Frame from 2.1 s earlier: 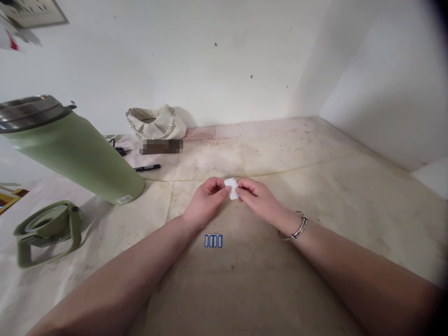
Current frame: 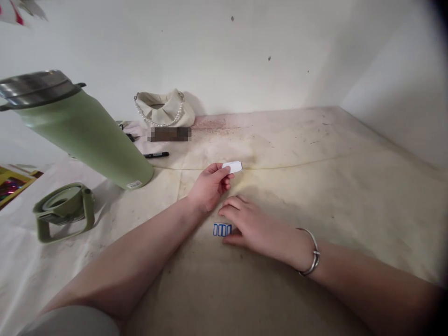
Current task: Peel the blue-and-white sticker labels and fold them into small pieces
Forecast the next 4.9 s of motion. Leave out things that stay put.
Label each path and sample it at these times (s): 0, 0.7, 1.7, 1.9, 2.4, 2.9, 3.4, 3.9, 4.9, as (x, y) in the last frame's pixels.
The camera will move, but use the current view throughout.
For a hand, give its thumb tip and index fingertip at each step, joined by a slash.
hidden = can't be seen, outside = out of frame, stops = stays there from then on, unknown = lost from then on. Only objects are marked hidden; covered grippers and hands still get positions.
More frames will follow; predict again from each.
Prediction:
stack of blue-and-white sticker labels: (232, 168) (237, 171) (242, 178) (241, 177) (241, 175) (240, 175) (239, 184) (238, 187) (235, 276)
single blue-and-white sticker label sheet: (223, 230) (235, 194) hidden hidden hidden hidden hidden hidden hidden
left hand: (232, 168)/(225, 171) (237, 171)/(232, 174) (242, 179)/(240, 182) (243, 180)/(243, 182) (243, 178)/(241, 179) (240, 176)/(238, 180) (236, 189)/(240, 189) (234, 190)/(238, 188) (243, 305)/(240, 271)
right hand: (224, 241)/(220, 224) (237, 197)/(232, 199) (248, 184)/(256, 189) (244, 187)/(249, 189) (244, 186)/(246, 187) (246, 183)/(248, 181) (243, 185)/(239, 177) (242, 190)/(234, 183) (234, 289)/(229, 274)

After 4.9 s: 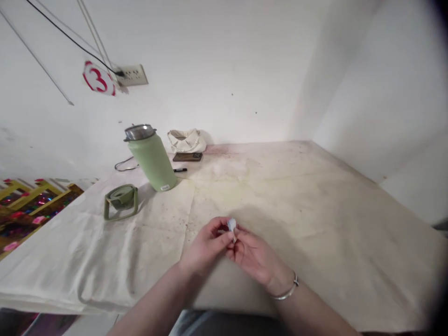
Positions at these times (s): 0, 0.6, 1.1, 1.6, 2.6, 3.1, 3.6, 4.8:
stack of blue-and-white sticker labels: (232, 227) (229, 235) (233, 239) (225, 232) (232, 232) (231, 236) (231, 236) (236, 237)
left hand: (235, 235)/(235, 227) (235, 242)/(233, 232) (233, 244)/(235, 230) (226, 231)/(225, 232) (224, 233)/(226, 232) (225, 239)/(227, 240) (227, 240)/(229, 241) (231, 240)/(231, 239)
right hand: (231, 232)/(228, 229) (229, 235)/(225, 232) (231, 236)/(228, 236) (239, 230)/(234, 233) (238, 235)/(237, 234) (244, 242)/(242, 222) (236, 252)/(239, 228) (240, 239)/(238, 240)

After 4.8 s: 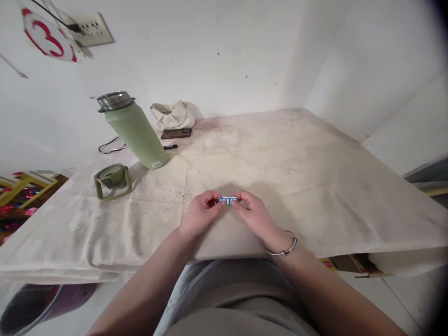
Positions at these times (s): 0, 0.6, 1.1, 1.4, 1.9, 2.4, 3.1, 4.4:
stack of blue-and-white sticker labels: (228, 200) (197, 182) (198, 184) (201, 184) (212, 190) (227, 203) stops
left hand: (224, 203)/(224, 202) (200, 186)/(201, 187) (200, 188)/(200, 187) (202, 189)/(201, 188) (211, 194)/(207, 198) (224, 206)/(223, 206) (226, 206)/(226, 208) (225, 206)/(228, 206)

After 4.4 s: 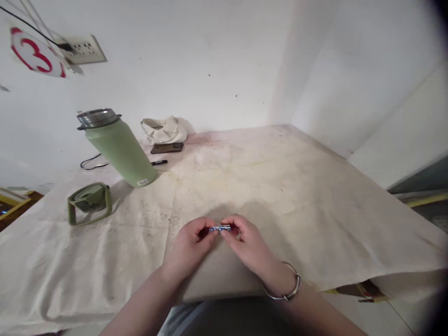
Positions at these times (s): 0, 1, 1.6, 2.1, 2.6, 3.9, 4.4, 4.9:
right hand: (222, 231)/(220, 227) (221, 231)/(219, 232) (222, 231)/(221, 233) (222, 233)/(220, 237) (222, 234)/(221, 238) (225, 232)/(226, 237) (224, 230)/(231, 242) (222, 228)/(220, 232)

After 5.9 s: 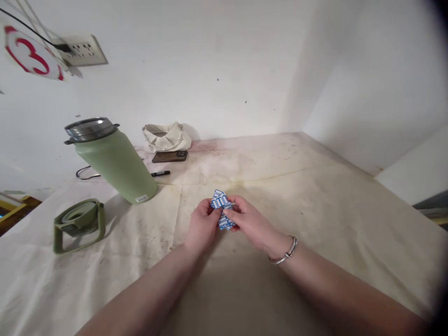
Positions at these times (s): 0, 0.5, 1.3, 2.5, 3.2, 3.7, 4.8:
stack of blue-and-white sticker labels: (223, 210) (229, 209) (234, 206) (233, 215) stops
left hand: (224, 206)/(222, 203) (225, 207)/(223, 205) (217, 203)/(214, 213) (208, 198)/(210, 198) (213, 203)/(215, 206) (216, 205)/(218, 208) (220, 207)/(222, 207)
right hand: (224, 209)/(223, 202) (231, 208)/(229, 209) (248, 195)/(244, 199) (246, 202)/(244, 202) (248, 218)/(249, 222) (250, 224)/(251, 224) (241, 213)/(241, 220)

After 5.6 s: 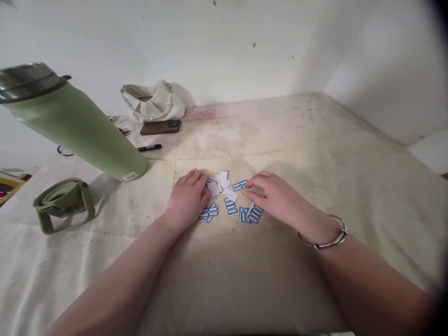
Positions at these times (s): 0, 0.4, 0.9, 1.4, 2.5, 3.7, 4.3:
stack of blue-and-white sticker labels: (230, 199) (230, 199) (230, 199) (230, 202) (229, 207) (236, 210) (255, 214)
left hand: (208, 190)/(208, 175) (208, 188)/(207, 189) (204, 180)/(206, 178) (233, 231)/(226, 184) (211, 187)/(207, 173) (219, 191)/(216, 173) (248, 233)/(247, 198)
right hand: (245, 191)/(245, 191) (246, 190)/(245, 190) (247, 188)/(246, 187) (236, 223)/(230, 190) (254, 214)/(258, 215) (255, 185)/(252, 178) (255, 181)/(252, 172)

